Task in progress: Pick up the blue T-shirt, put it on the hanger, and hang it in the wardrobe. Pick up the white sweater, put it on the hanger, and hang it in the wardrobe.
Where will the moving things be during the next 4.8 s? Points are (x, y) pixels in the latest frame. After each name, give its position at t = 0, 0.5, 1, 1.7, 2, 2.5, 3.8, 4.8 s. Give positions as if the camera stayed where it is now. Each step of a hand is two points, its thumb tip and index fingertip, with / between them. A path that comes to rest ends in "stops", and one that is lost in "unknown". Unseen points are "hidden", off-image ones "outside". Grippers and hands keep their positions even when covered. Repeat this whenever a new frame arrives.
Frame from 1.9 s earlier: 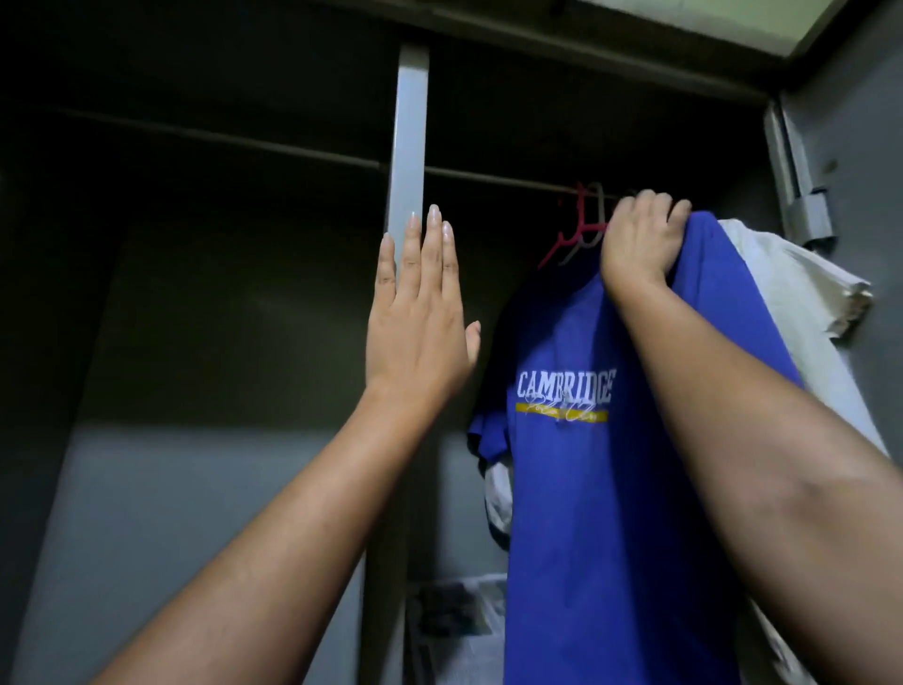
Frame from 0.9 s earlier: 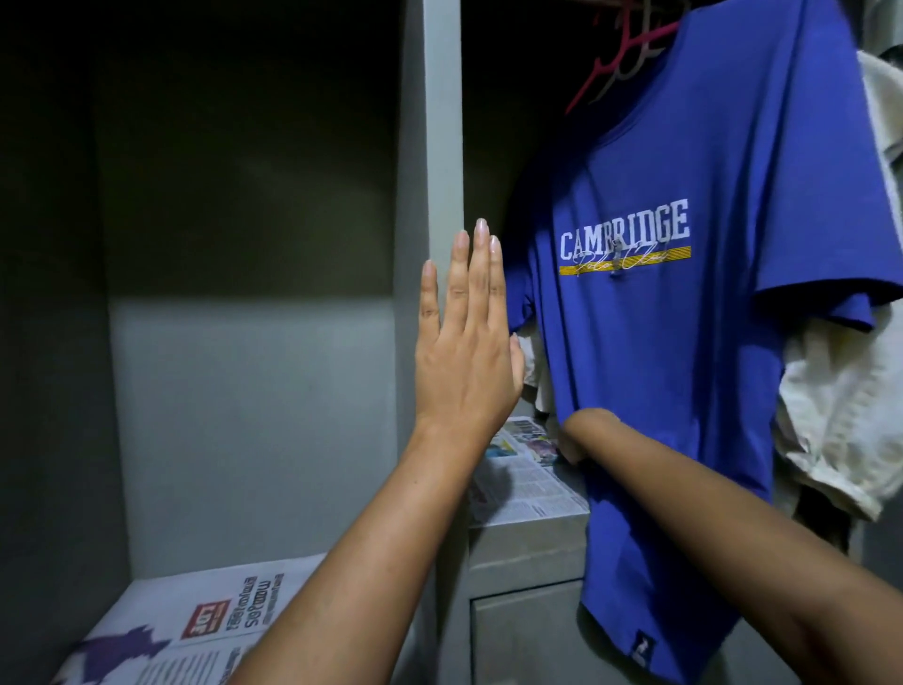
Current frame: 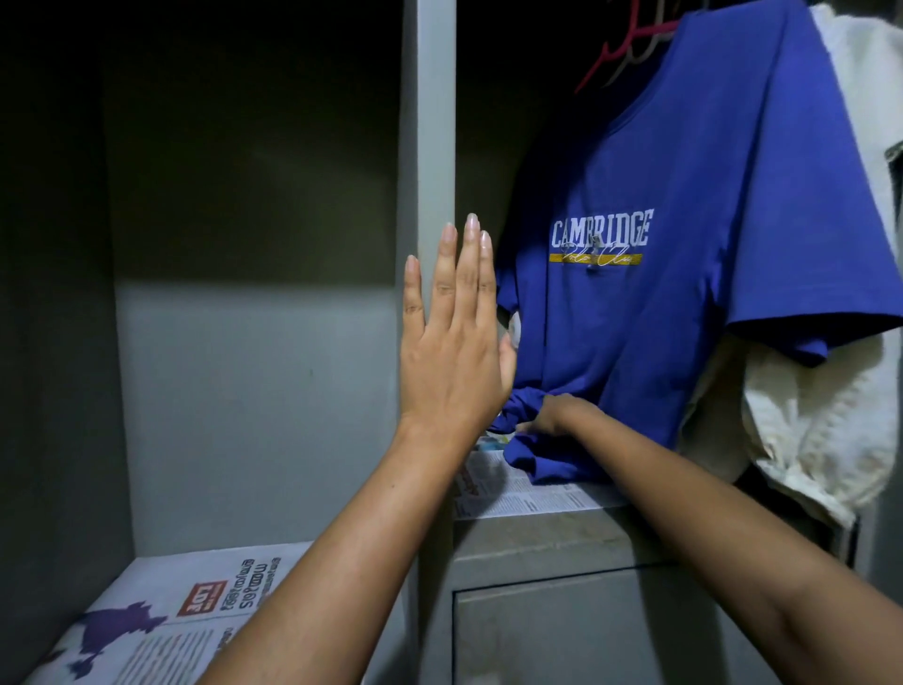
blue Cambridge T-shirt: (656, 254) (651, 269) (655, 274) (655, 274) (655, 274) hidden hidden hidden
left hand: (507, 324)/(477, 234) (506, 339)/(479, 239) (504, 465)/(432, 369) unknown
right hand: (524, 428)/(546, 411) (570, 475)/(578, 471) (640, 547)/(644, 560) unknown

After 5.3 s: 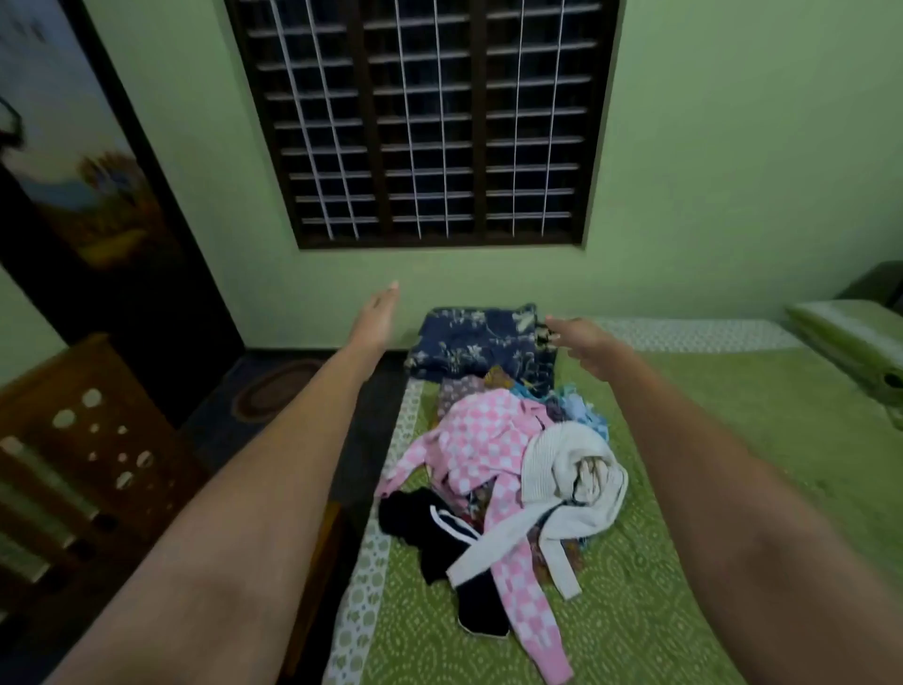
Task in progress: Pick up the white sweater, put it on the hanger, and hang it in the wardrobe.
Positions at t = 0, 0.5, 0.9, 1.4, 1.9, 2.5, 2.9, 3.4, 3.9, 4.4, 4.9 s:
white ribbed sweater: (569, 483) (569, 483) (566, 471) (554, 524) (520, 560) (535, 572) (511, 534) (473, 532) (453, 671) outside outside
left hand: (401, 293)/(393, 302) (484, 454)/(480, 458) (496, 481)/(497, 483) (518, 513)/(507, 511) (483, 512)/(480, 511) (529, 531)/(548, 527) (510, 486)/(502, 473) (440, 479)/(453, 465) (381, 638)/(418, 568) (477, 598)/(479, 565) (398, 415)/(384, 414)
right hand: (545, 325)/(552, 338) (546, 468)/(550, 463) (545, 466)/(563, 465) (544, 576)/(543, 575) (555, 554)/(584, 541) (595, 572)/(582, 544) (566, 506)/(570, 497) (561, 500)/(533, 492) (528, 538)/(498, 536) (488, 546)/(465, 540) (388, 563)/(440, 545)

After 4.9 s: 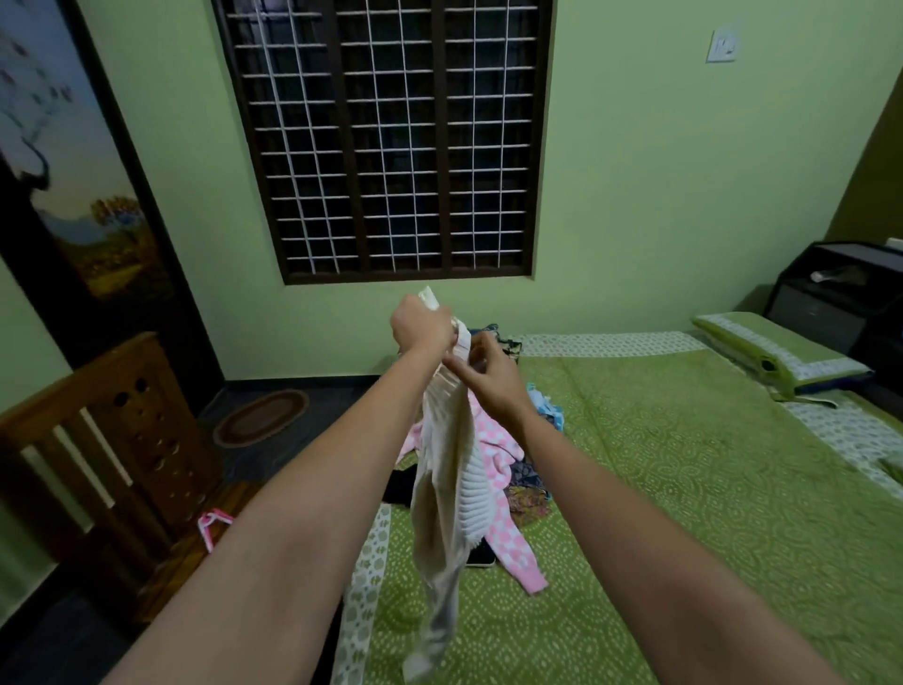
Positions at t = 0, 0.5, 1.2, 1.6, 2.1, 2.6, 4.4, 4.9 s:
white ribbed sweater: (449, 473) (438, 453) (445, 445) (448, 503) (427, 503) (446, 538) (503, 517) (503, 517)
white plastic hanger: (212, 524) (212, 524) (212, 524) (212, 524) (212, 524) (212, 524) (212, 524) (247, 555)
left hand: (438, 305)/(428, 311) (411, 315)/(408, 326) (438, 344)/(400, 357) (442, 413)/(437, 406) (441, 384)/(431, 381) (406, 478)/(415, 479) (230, 511)/(224, 521) (221, 562)/(208, 562)
right hand: (445, 355)/(466, 362) (437, 350)/(445, 363) (467, 360)/(455, 365) (468, 445)/(471, 429) (443, 457)/(452, 457) (523, 477)/(526, 480) (313, 481)/(311, 486) unknown

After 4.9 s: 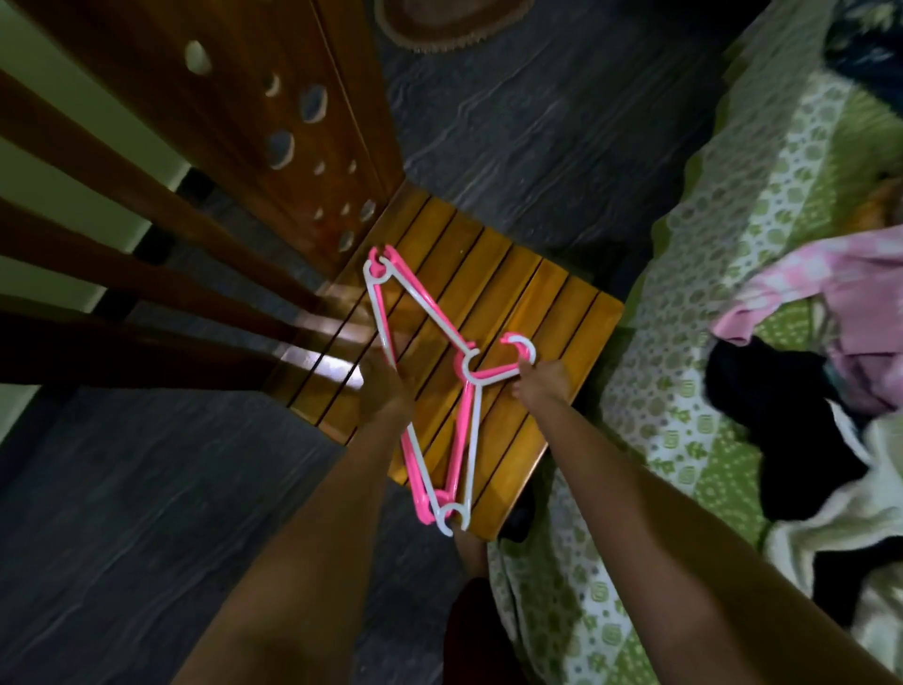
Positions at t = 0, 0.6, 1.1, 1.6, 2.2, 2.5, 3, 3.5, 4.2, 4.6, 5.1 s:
white ribbed sweater: (854, 544) (854, 544) (854, 544) (864, 522) (901, 549) outside outside hidden hidden hidden hidden
white plastic hanger: (444, 388) (549, 378) outside outside outside outside hidden hidden hidden hidden hidden
left hand: (401, 374)/(380, 354) (497, 371)/(486, 360) outside outside outside outside unknown

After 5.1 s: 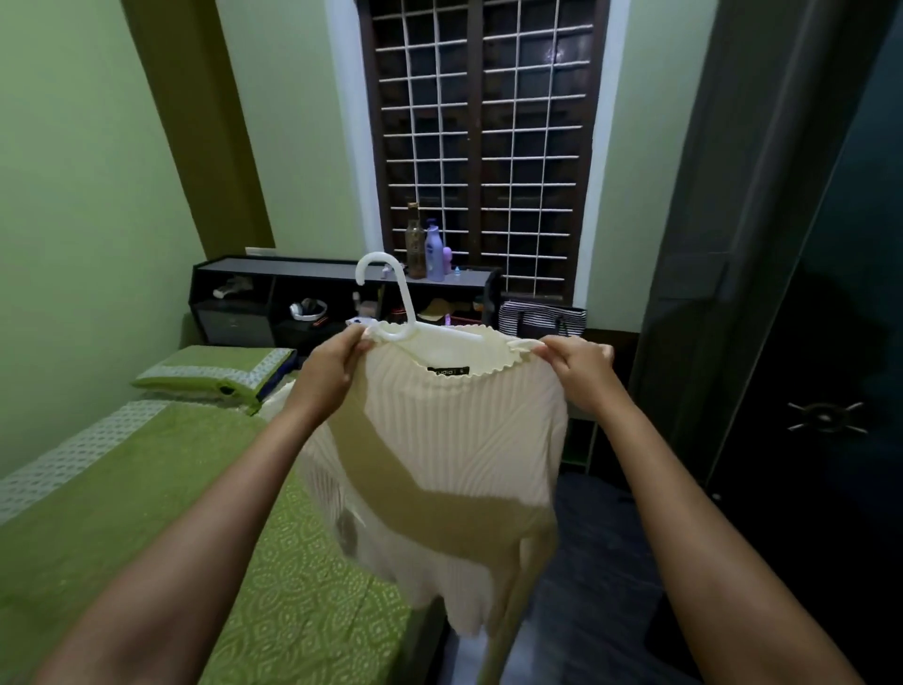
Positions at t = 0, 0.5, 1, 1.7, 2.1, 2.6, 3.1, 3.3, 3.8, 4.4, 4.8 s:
white ribbed sweater: (444, 466) (502, 374) (551, 317) (665, 290) (742, 283) (776, 264) (784, 240) (782, 230) (868, 148) outside outside
white plastic hanger: (416, 329) (494, 271) (559, 244) (683, 222) (787, 226) (871, 210) outside outside outside outside outside
left hand: (368, 340)/(372, 339) (460, 268)/(461, 274) (527, 236)/(528, 241) (657, 214)/(659, 217) (747, 217)/(753, 218) (833, 204)/(837, 210) (855, 199)/(850, 214) (879, 174)/(897, 179) outside outside outside
right hand: (539, 342)/(540, 363) (560, 278)/(555, 281) (645, 265)/(634, 263) (746, 243)/(756, 241) (847, 234)/(850, 239) (876, 225)/(899, 245) outside outside outside outside outside

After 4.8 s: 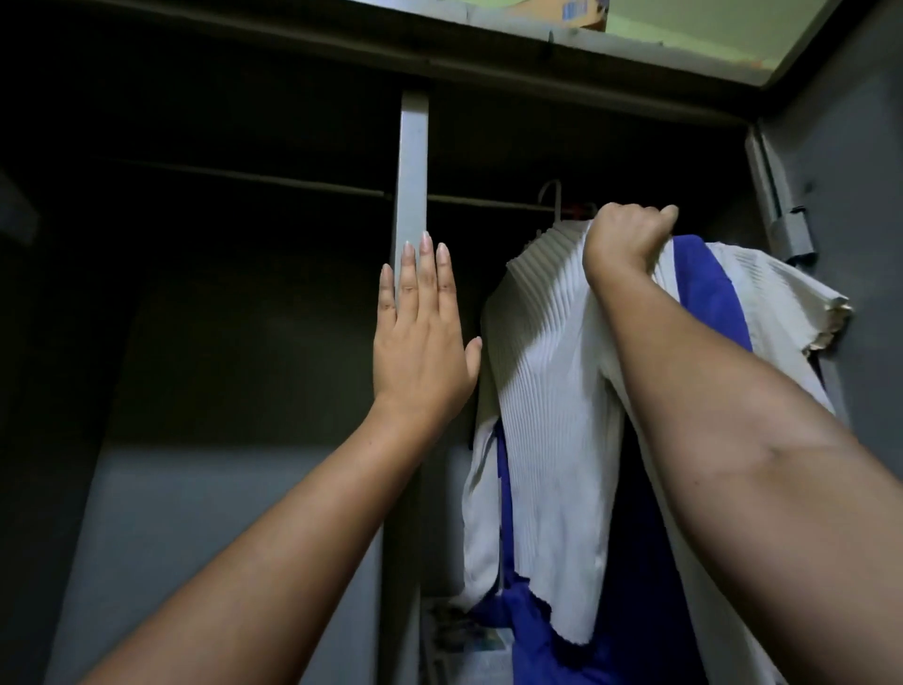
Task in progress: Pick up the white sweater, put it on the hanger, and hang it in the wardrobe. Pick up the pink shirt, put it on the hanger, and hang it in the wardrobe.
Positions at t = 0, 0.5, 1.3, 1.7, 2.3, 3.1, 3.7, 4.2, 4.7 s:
white ribbed sweater: (562, 417) (553, 427) (549, 425) (528, 430) (484, 580) (484, 580) hidden hidden hidden
white plastic hanger: (557, 212) (538, 232) (538, 232) (538, 232) (538, 232) hidden hidden hidden hidden
left hand: (479, 326)/(434, 242) (478, 356)/(432, 269) (460, 555)/(428, 450) (458, 554)/(432, 453) outside/(462, 631) unknown
right hand: (624, 237)/(618, 242) (597, 280)/(653, 244) (582, 559)/(580, 567) (548, 640)/(543, 648) outside unknown

